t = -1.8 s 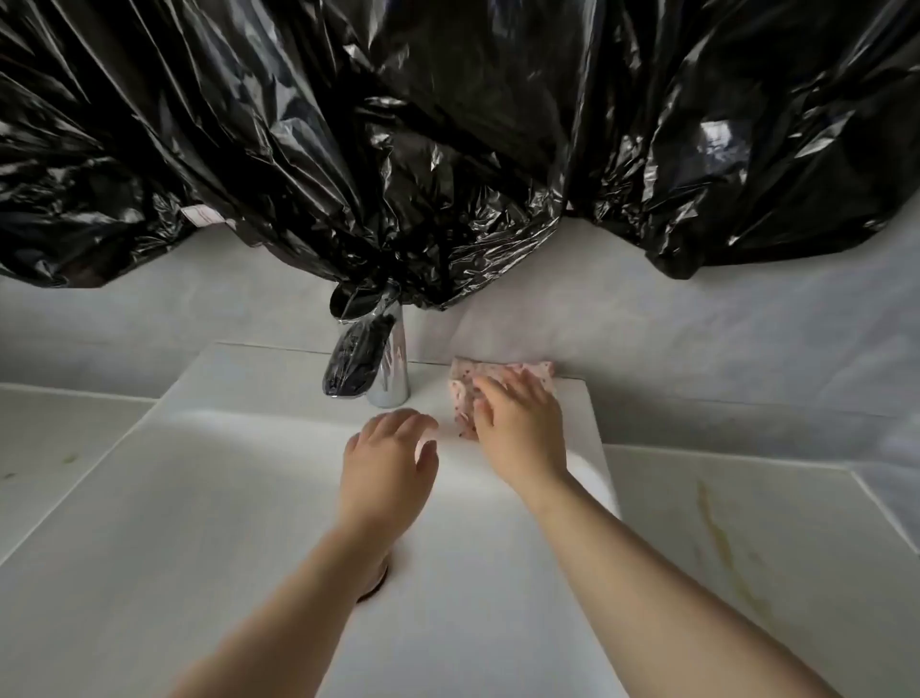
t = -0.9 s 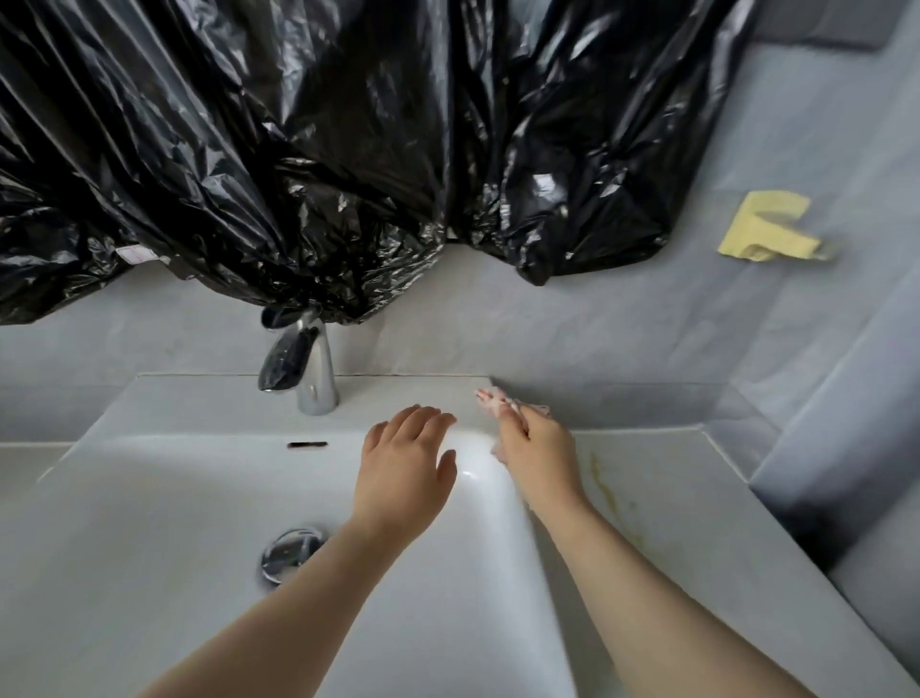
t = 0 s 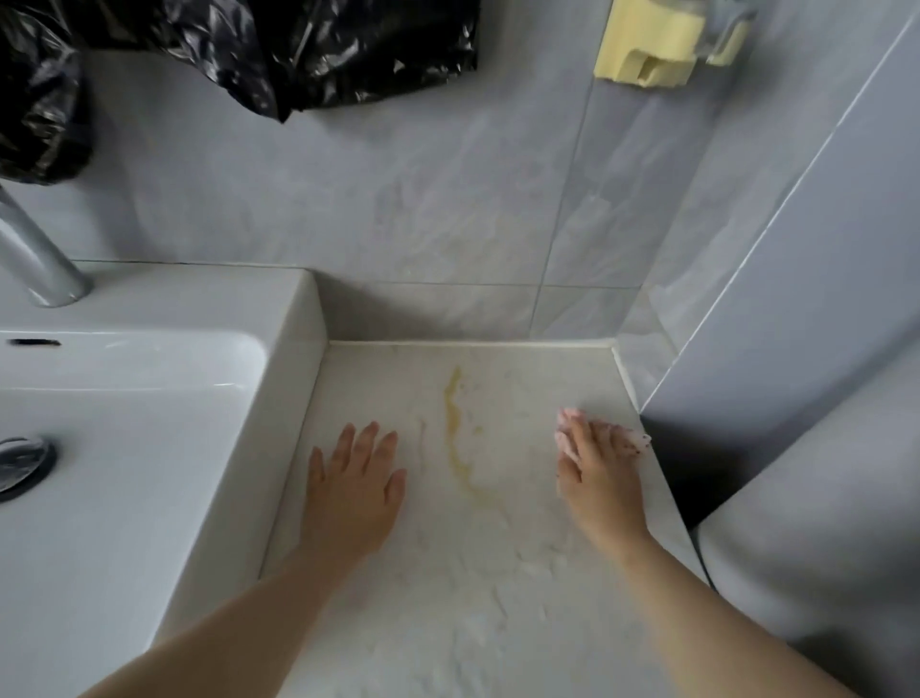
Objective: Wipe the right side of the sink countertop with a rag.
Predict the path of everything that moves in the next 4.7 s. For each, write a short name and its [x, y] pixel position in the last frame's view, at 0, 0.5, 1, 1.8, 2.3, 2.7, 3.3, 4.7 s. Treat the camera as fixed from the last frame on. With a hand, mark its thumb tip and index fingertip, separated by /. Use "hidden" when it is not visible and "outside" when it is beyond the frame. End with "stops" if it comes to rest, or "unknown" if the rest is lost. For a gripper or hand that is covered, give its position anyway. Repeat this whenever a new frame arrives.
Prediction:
pink patterned rag: [595, 440] [538, 428] [586, 392] [464, 383] [459, 377] [519, 382] [537, 374] [554, 451]
left hand: [398, 484]/[386, 474] [403, 474]/[384, 443] [402, 477]/[382, 447] [400, 474]/[380, 443] [389, 472]/[373, 445] [362, 480]/[349, 456] [364, 480]/[341, 453] [364, 526]/[344, 500]
right hand: [559, 448]/[569, 414] [528, 437]/[525, 411] [556, 411]/[560, 375] [435, 398]/[440, 364] [419, 392]/[424, 360] [464, 387]/[475, 359] [509, 387]/[512, 360] [517, 470]/[521, 426]

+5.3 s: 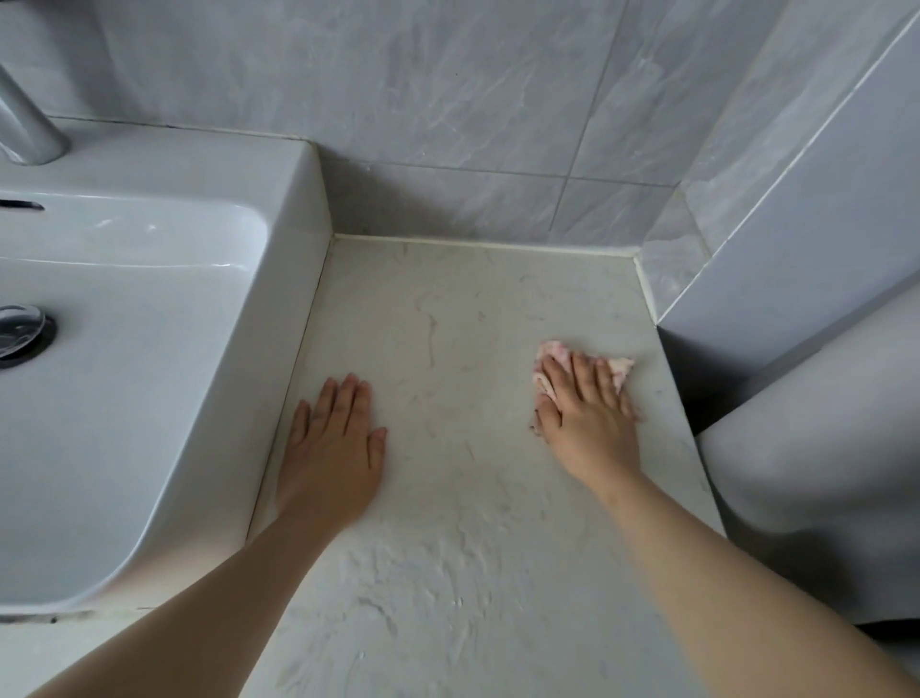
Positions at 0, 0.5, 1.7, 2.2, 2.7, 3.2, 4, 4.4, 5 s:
pink patterned rag: [578, 377] [564, 369] [589, 332] [530, 303] [559, 291] [424, 289] [528, 427] [568, 464] [657, 431]
left hand: [379, 426]/[357, 388] [379, 433]/[360, 397] [363, 449]/[352, 411] [366, 437]/[352, 410] [367, 436]/[353, 407] [360, 437]/[335, 412] [363, 477]/[353, 420] [379, 519]/[356, 475] [372, 524]/[356, 471]
right hand: [540, 402]/[547, 374] [517, 397]/[530, 359] [553, 341]/[566, 314] [489, 320]/[496, 293] [523, 300]/[532, 277] [388, 308]/[386, 271] [482, 466]/[484, 425] [532, 503]/[537, 456] [600, 460]/[608, 427]

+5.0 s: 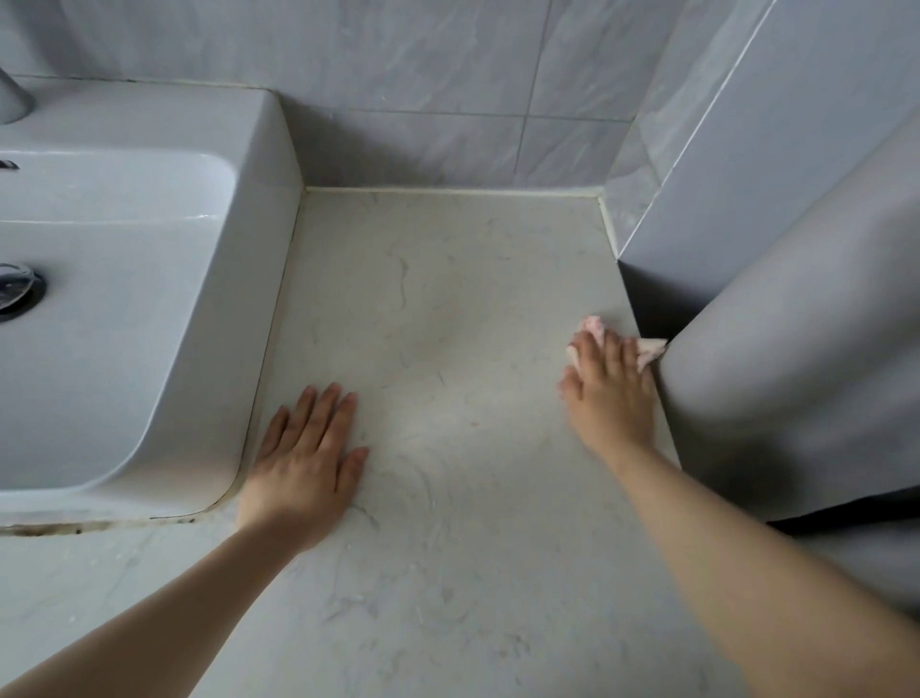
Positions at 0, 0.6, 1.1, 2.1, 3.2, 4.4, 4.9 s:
pink patterned rag: [611, 353] [515, 409] [414, 423] [292, 415] [437, 519] [453, 591] [344, 615]
left hand: [354, 444]/[339, 403] [356, 461]/[335, 420] [345, 484]/[327, 445] [259, 573]/[256, 509] [308, 577]/[300, 525] [315, 603]/[301, 522] [201, 657]/[212, 582]
right hand: [560, 381]/[570, 354] [465, 459]/[477, 411] [389, 470]/[389, 417] [254, 461]/[265, 411] [398, 560]/[415, 499] [423, 658]/[435, 580] outside/[307, 607]

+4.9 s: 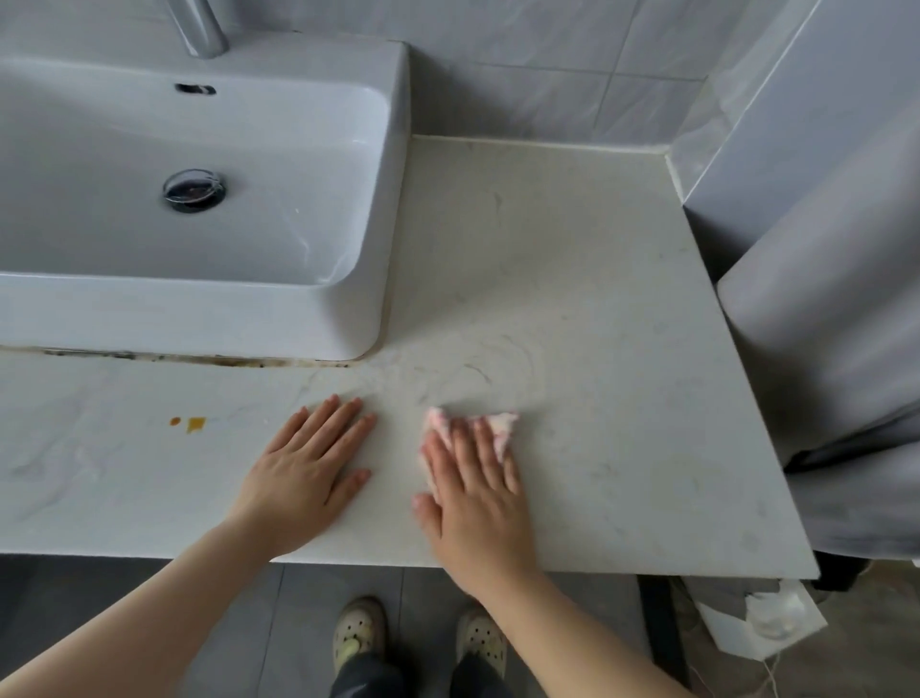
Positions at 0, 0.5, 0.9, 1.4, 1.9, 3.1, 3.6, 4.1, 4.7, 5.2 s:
pink patterned rag: [469, 439] [423, 339] [523, 403] [605, 442] [647, 447] [413, 442] [338, 412] [282, 390] [316, 386] [344, 405]
left hand: [366, 452]/[358, 416] [332, 446]/[318, 405] [327, 442]/[314, 404] [332, 442]/[319, 416] [350, 452]/[323, 395] [158, 452]/[154, 411] [142, 453]/[142, 415] [144, 451]/[143, 408] [147, 453]/[142, 406] [138, 449]/[143, 411]
right hand: [422, 491]/[437, 435] [385, 375]/[406, 346] [478, 435]/[498, 389] [555, 458]/[581, 413] [608, 472]/[623, 429] [358, 474]/[402, 423] [279, 442]/[325, 391] [253, 428]/[279, 385] [283, 419]/[314, 381] [292, 441]/[327, 399]

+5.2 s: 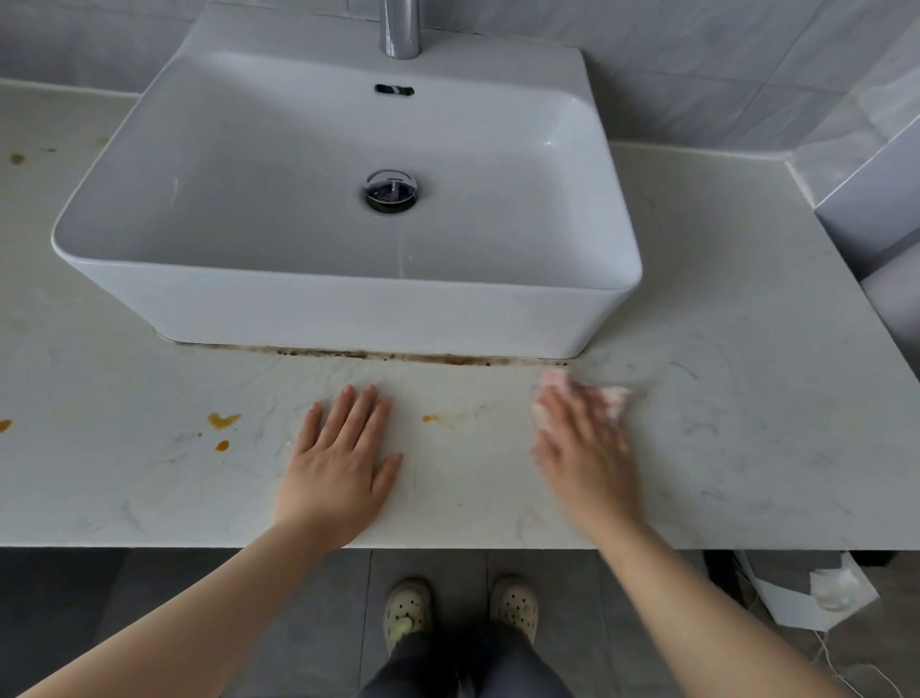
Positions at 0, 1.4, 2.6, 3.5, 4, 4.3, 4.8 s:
pink patterned rag: [578, 402] [483, 379] [412, 384] [541, 442] [527, 387] [469, 383] [283, 361]
left hand: [393, 446]/[370, 409] [383, 430]/[363, 404] [363, 437]/[353, 405] [360, 450]/[347, 416] [355, 448]/[344, 421] [222, 434]/[213, 392] [178, 433]/[170, 380]
right hand: [537, 436]/[545, 396] [430, 419]/[445, 383] [375, 429]/[381, 387] [459, 462]/[489, 419] [481, 394]/[509, 367] [434, 404]/[457, 375] [276, 392]/[268, 359]

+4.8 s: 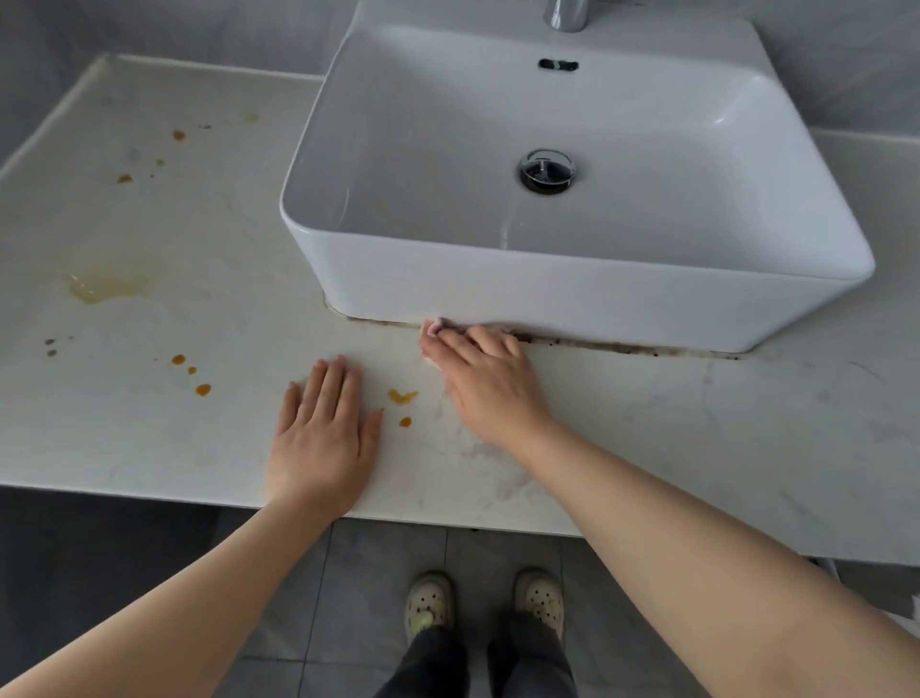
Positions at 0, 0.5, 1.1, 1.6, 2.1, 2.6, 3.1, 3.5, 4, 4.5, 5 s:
pink patterned rag: [453, 341] [466, 344] [534, 352] [625, 394] [566, 388] [563, 392] [399, 364] [431, 358] [392, 388] [450, 415] [486, 419]
left hand: [375, 407]/[347, 354] [378, 407]/[347, 359] [377, 408]/[346, 356] [377, 411]/[352, 356] [380, 412]/[352, 357] [380, 414]/[354, 354] [297, 424]/[301, 387] [299, 423]/[303, 388] [315, 417]/[309, 381] [341, 420]/[325, 373] [342, 419]/[344, 365]
right hand: [450, 372]/[435, 338] [492, 374]/[465, 339] [554, 385]/[530, 348] [592, 430]/[599, 387] [557, 422]/[564, 374] [524, 434]/[532, 385] [363, 409]/[382, 365] [373, 396]/[402, 355] [349, 440]/[367, 384] [441, 464]/[450, 409] [457, 463]/[463, 410]

